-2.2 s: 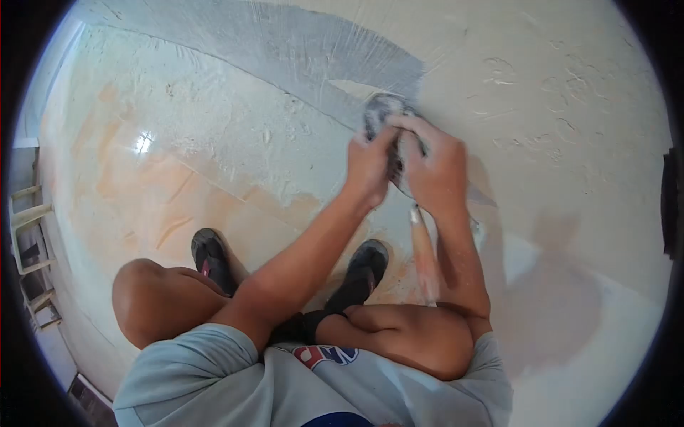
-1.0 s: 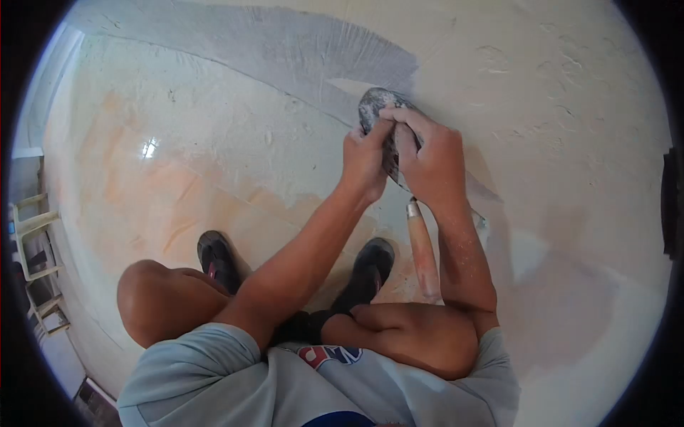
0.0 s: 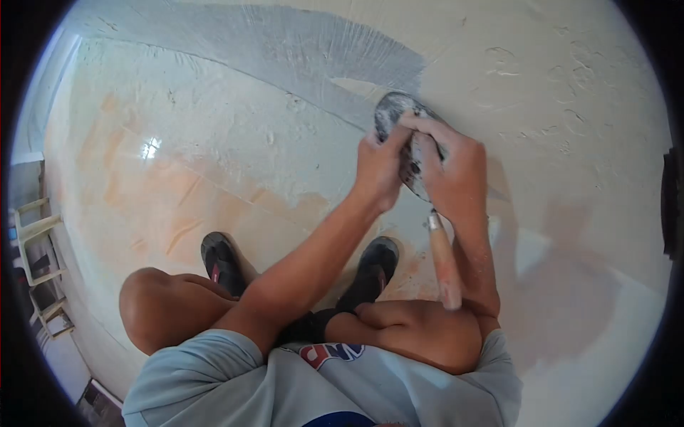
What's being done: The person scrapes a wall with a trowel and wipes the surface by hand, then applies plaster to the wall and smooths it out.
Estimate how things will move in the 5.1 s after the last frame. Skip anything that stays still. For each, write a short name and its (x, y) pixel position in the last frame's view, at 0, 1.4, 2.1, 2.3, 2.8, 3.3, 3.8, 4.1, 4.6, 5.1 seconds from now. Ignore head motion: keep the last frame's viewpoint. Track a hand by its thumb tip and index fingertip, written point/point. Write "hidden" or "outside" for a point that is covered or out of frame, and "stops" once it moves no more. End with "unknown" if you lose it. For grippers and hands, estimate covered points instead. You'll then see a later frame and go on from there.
oval metal trowel with wooden handle: (415, 179) (420, 182) (411, 176) (417, 178) (397, 169) (394, 165) (403, 173) (397, 171) (387, 165) (380, 160)
left hand: (404, 118)/(410, 125) (408, 121)/(419, 120) (390, 111)/(400, 118) (399, 112)/(408, 121) (385, 109)/(394, 115) (383, 105)/(391, 116) (385, 106)/(393, 116) (386, 106)/(392, 117) (376, 107)/(385, 120) (371, 103)/(380, 111)
right hand: (425, 130)/(410, 120) (433, 138)/(422, 126) (416, 128)/(405, 116) (423, 128)/(407, 116) (398, 124)/(388, 113) (393, 115)/(381, 106) (400, 122)/(387, 111) (400, 122)/(388, 112) (390, 121)/(376, 112) (382, 113)/(371, 108)

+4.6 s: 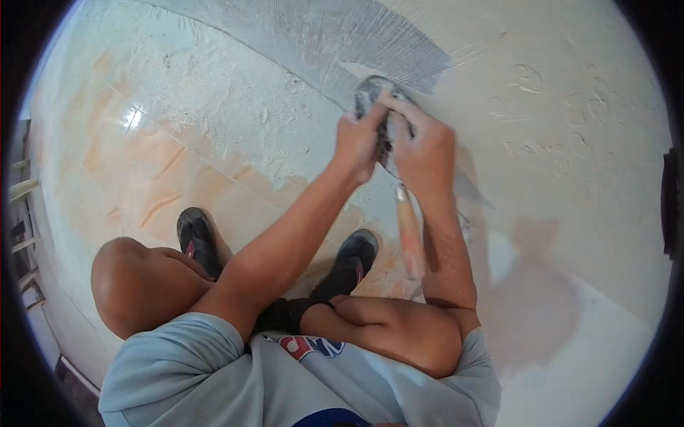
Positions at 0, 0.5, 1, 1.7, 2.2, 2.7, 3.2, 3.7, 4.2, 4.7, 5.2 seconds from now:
oval metal trowel with wooden handle: (389, 157) (382, 151) (398, 163) (437, 181) (449, 183) (443, 183) (407, 159) (418, 169) (428, 172) (408, 165) (384, 150)
left hand: (384, 98)/(391, 112) (380, 92)/(386, 103) (392, 97)/(399, 105) (434, 117)/(433, 124) (444, 117)/(443, 121) (437, 115)/(437, 123) (410, 96)/(410, 106) (421, 105)/(416, 114) (428, 108)/(424, 117) (407, 94)/(411, 111) (385, 89)/(398, 107)
right hand: (401, 114)/(387, 102) (394, 104)/(382, 97) (415, 111)/(402, 102) (459, 145)/(453, 123) (502, 195)/(517, 169) (436, 179)/(456, 148) (417, 161)/(415, 135) (416, 166)/(414, 142) (421, 159)/(415, 141) (409, 172)/(407, 138) (383, 166)/(393, 143)

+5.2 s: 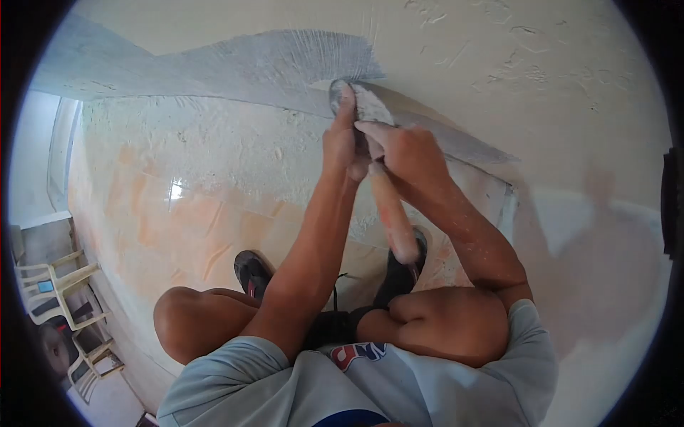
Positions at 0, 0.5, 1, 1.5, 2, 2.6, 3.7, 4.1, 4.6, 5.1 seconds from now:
oval metal trowel with wooden handle: (369, 144) (365, 143) (376, 146) (385, 148) (409, 150) (466, 168) (415, 181) (396, 155) stops
left hand: (348, 91)/(371, 100) (341, 88)/(367, 98) (352, 91)/(374, 103) (348, 88)/(373, 102) (373, 85)/(392, 96) (345, 83)/(306, 81) (324, 211)/(323, 181) (361, 113)/(387, 120) (359, 105)/(375, 103) (361, 95)/(376, 100)
right hand: (368, 159)/(369, 135) (358, 155)/(365, 138) (372, 155)/(364, 130) (378, 153)/(366, 126) (409, 157)/(393, 128) (463, 168)/(455, 165) (405, 184)/(389, 173) (393, 149)/(393, 77) (384, 168)/(398, 93) (395, 150)/(381, 93)

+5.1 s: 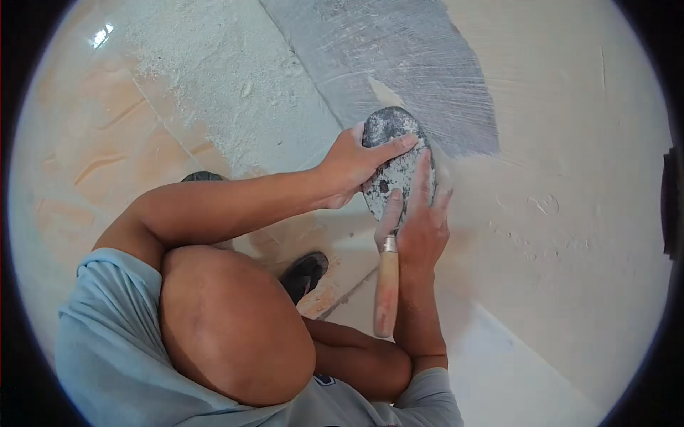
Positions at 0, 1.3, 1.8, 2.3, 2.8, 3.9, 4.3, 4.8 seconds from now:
oval metal trowel with wooden handle: (393, 195) (378, 174) (394, 192) (387, 177) (388, 195) (398, 186) (383, 177) (379, 176)
left hand: (414, 139)/(403, 139) (391, 117)/(385, 119) (407, 130)/(406, 131) (399, 114)/(395, 118) (409, 139)/(402, 139) (416, 141)/(400, 154) (401, 125)/(389, 147) (399, 128)/(386, 152)
right hand: (400, 195)/(427, 151) (386, 185)/(391, 150) (391, 196)/(398, 158) (387, 187)/(408, 150) (392, 192)/(391, 181) (417, 160)/(428, 143) (404, 146)/(414, 135) (403, 142)/(410, 130)

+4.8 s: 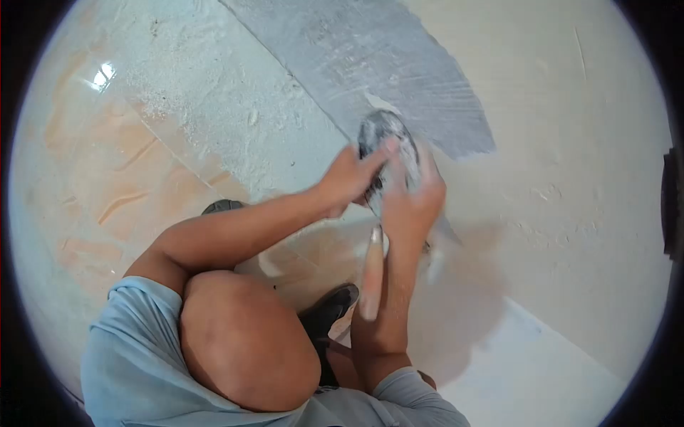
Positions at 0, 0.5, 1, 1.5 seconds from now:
oval metal trowel with wooden handle: (383, 189) (389, 199) (390, 196) (395, 198)

